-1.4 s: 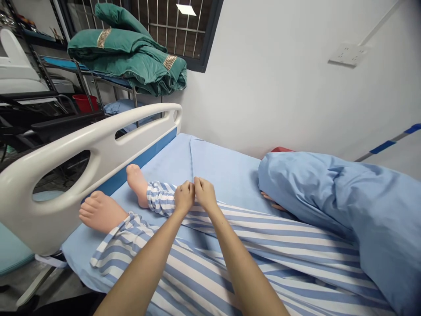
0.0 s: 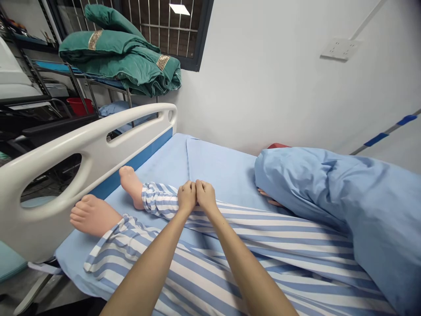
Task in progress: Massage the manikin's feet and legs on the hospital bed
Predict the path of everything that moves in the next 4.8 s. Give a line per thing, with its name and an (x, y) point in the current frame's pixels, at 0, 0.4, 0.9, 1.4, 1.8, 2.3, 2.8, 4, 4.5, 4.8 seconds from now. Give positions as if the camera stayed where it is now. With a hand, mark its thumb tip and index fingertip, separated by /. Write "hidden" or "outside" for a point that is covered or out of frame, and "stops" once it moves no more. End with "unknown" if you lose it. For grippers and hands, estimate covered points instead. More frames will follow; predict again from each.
left hand: (194, 183)/(195, 191) (196, 184)/(197, 192) (206, 182)/(207, 191) (207, 187)/(209, 194) (208, 188)/(209, 195) (222, 184)/(224, 193) (220, 189)/(220, 196) (233, 191)/(233, 198) (234, 193)/(233, 198) (237, 195)/(235, 201)
right hand: (197, 179)/(198, 191) (202, 185)/(201, 197) (212, 182)/(210, 191) (213, 183)/(214, 195) (216, 187)/(215, 199) (226, 186)/(220, 193) (226, 186)/(225, 197) (240, 187)/(241, 197) (254, 191)/(254, 205) (253, 193)/(254, 206)

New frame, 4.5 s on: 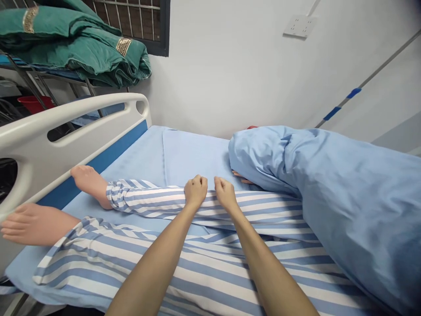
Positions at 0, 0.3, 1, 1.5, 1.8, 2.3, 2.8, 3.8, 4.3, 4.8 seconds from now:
left hand: (202, 178)/(203, 183) (205, 180)/(204, 186) (212, 177)/(211, 183) (214, 181)/(213, 187) (219, 175)/(218, 183) (230, 178)/(231, 187) (231, 179)/(231, 188) (238, 179)/(239, 185) (226, 182)/(226, 192) (124, 195)/(120, 184)
right hand: (216, 173)/(218, 186) (217, 175)/(218, 187) (221, 173)/(221, 184) (230, 177)/(232, 189) (234, 175)/(234, 187) (238, 175)/(235, 186) (241, 176)/(240, 188) (262, 171)/(256, 181) (262, 179)/(255, 185) (260, 179)/(254, 185)

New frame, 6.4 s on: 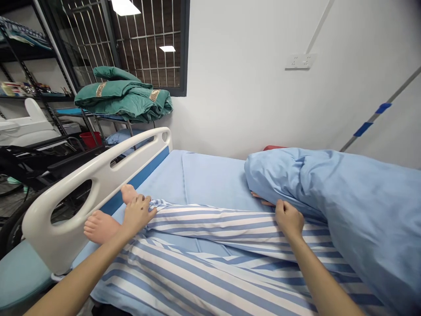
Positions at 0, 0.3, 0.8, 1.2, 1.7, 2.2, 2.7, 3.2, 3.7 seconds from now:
left hand: (155, 208)/(150, 202) (158, 203)/(156, 199) (156, 201)/(154, 197) (157, 202)/(155, 196) (150, 215)/(156, 201) (147, 212)/(153, 203) (155, 223)/(150, 234) (151, 232)/(151, 238) (145, 236)/(151, 234)
right hand: (279, 202)/(275, 208) (279, 202)/(275, 209) (279, 201)/(275, 209) (279, 201)/(275, 209) (279, 202)/(276, 209) (278, 202)/(275, 209) (277, 203)/(275, 210) (235, 205)/(236, 215) (137, 230)/(137, 244)

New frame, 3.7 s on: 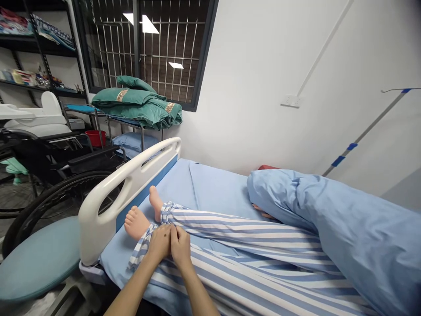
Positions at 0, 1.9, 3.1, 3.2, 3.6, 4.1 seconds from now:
left hand: (172, 232)/(174, 231) (184, 224)/(184, 229) (189, 230)/(189, 235) (192, 226)/(191, 235) (197, 228)/(197, 238) (197, 232)/(198, 241)
right hand: (173, 225)/(171, 238) (189, 224)/(183, 234) (195, 229)/(189, 240) (197, 228)/(190, 239) (201, 228)/(196, 239) (204, 227)/(201, 241)

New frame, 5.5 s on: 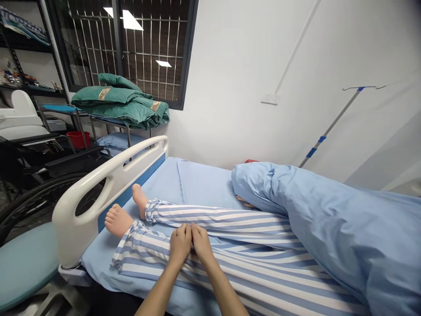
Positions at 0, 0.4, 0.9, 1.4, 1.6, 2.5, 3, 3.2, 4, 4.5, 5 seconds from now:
left hand: (188, 226)/(191, 232) (191, 229)/(191, 235) (198, 222)/(200, 232) (200, 226)/(202, 236) (203, 229)/(204, 238) (216, 233)/(218, 245) (215, 234)/(218, 243) (216, 235)/(218, 244) (216, 233)/(216, 244) (214, 232)/(215, 242) (215, 234)/(218, 242)
right hand: (192, 222)/(192, 235) (196, 227)/(194, 239) (204, 225)/(200, 235) (205, 225)/(202, 236) (208, 225)/(207, 239) (220, 229)/(219, 240) (220, 231)/(218, 242) (223, 235)/(217, 245) (221, 236)/(214, 243) (219, 236)/(212, 242) (223, 231)/(222, 243)

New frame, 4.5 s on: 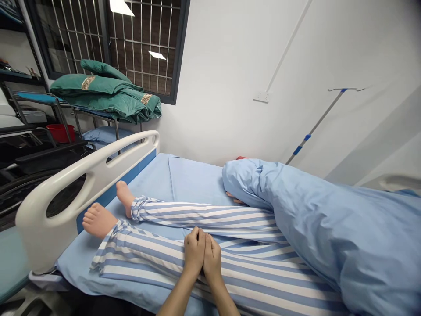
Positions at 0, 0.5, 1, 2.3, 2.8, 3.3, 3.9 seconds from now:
left hand: (201, 230)/(202, 240) (203, 232)/(205, 240) (208, 237)/(209, 244) (211, 240)/(211, 246) (208, 241)/(209, 249) (209, 242)/(210, 250) (229, 242)/(230, 254)
right hand: (206, 234)/(199, 240) (210, 229)/(209, 241) (215, 236)/(216, 249) (220, 239)/(223, 254) (220, 243)/(221, 257) (228, 245)/(231, 260) (239, 245)/(236, 256)

